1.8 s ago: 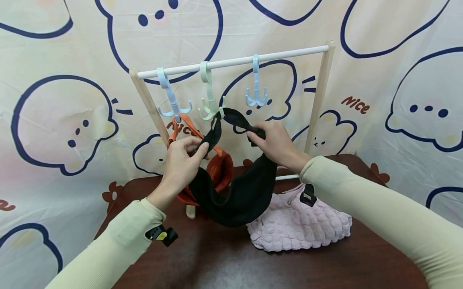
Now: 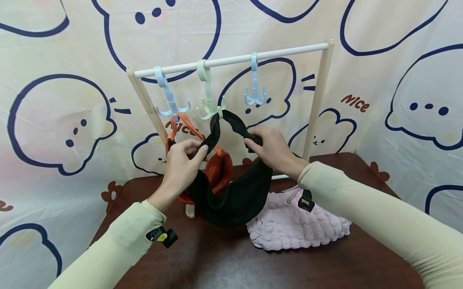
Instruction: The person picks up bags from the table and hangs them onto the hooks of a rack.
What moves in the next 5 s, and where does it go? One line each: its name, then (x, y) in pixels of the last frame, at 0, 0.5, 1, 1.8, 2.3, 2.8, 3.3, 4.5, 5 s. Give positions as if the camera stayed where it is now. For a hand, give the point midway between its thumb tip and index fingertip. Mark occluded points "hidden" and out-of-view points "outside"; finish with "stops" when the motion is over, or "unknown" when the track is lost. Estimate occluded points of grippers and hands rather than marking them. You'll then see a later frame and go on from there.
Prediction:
left hand: (202, 148) (202, 149) (200, 150) (200, 151) (199, 152) (197, 153) (193, 152) (187, 155) (183, 159)
right hand: (241, 142) (239, 145) (237, 149) (235, 153) (236, 152) (239, 151) (239, 150) (251, 151) (258, 159)

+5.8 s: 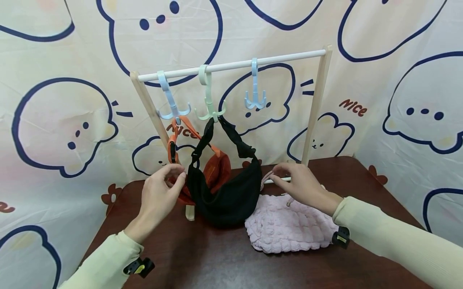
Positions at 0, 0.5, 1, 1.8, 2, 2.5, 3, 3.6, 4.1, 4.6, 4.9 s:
left hand: (180, 171) (185, 184) (193, 192) (220, 210) (226, 213) (235, 216) (236, 219) (239, 222) (243, 221) (247, 223) (250, 221)
right hand: (266, 176) (272, 188) (277, 202) (291, 209) (295, 208) (298, 207) stops

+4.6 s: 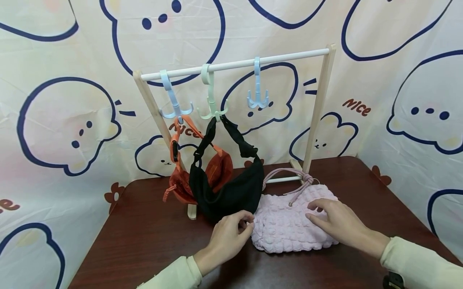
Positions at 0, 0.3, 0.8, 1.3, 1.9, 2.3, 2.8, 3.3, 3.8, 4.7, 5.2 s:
black shoulder bag: (230, 200) (230, 200) (230, 200) (230, 200) (230, 200) (224, 198) stops
left hand: (248, 222) (252, 221) (257, 217) (257, 214) (253, 208) (251, 205) (252, 200) (256, 192) stops
right hand: (302, 212) (303, 210) (303, 208) (303, 205) (303, 200) (305, 197) (305, 190) (304, 184) (301, 181) (303, 182) (305, 187)

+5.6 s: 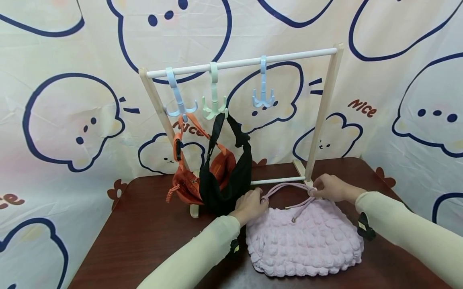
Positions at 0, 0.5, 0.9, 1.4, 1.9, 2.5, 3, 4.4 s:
pink quilted handbag: (303, 238) (303, 246) (304, 252) (304, 257) stops
left hand: (259, 196) (257, 207) (255, 213) (253, 221) (251, 229) stops
right hand: (307, 192) (307, 197) (309, 206) (308, 214) (308, 219) (310, 220) (310, 220) (306, 218)

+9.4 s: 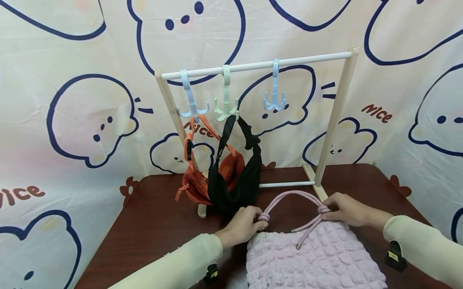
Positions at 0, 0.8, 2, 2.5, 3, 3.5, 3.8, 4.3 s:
pink quilted handbag: (313, 260) (310, 257) (306, 253) (307, 253) (306, 250) (304, 246) (304, 243) (304, 236)
left hand: (261, 223) (261, 217) (257, 204) (257, 203) (257, 200) (256, 196) (257, 194) (258, 190)
right hand: (317, 217) (317, 211) (317, 200) (318, 201) (318, 197) (317, 192) (318, 191) (319, 186)

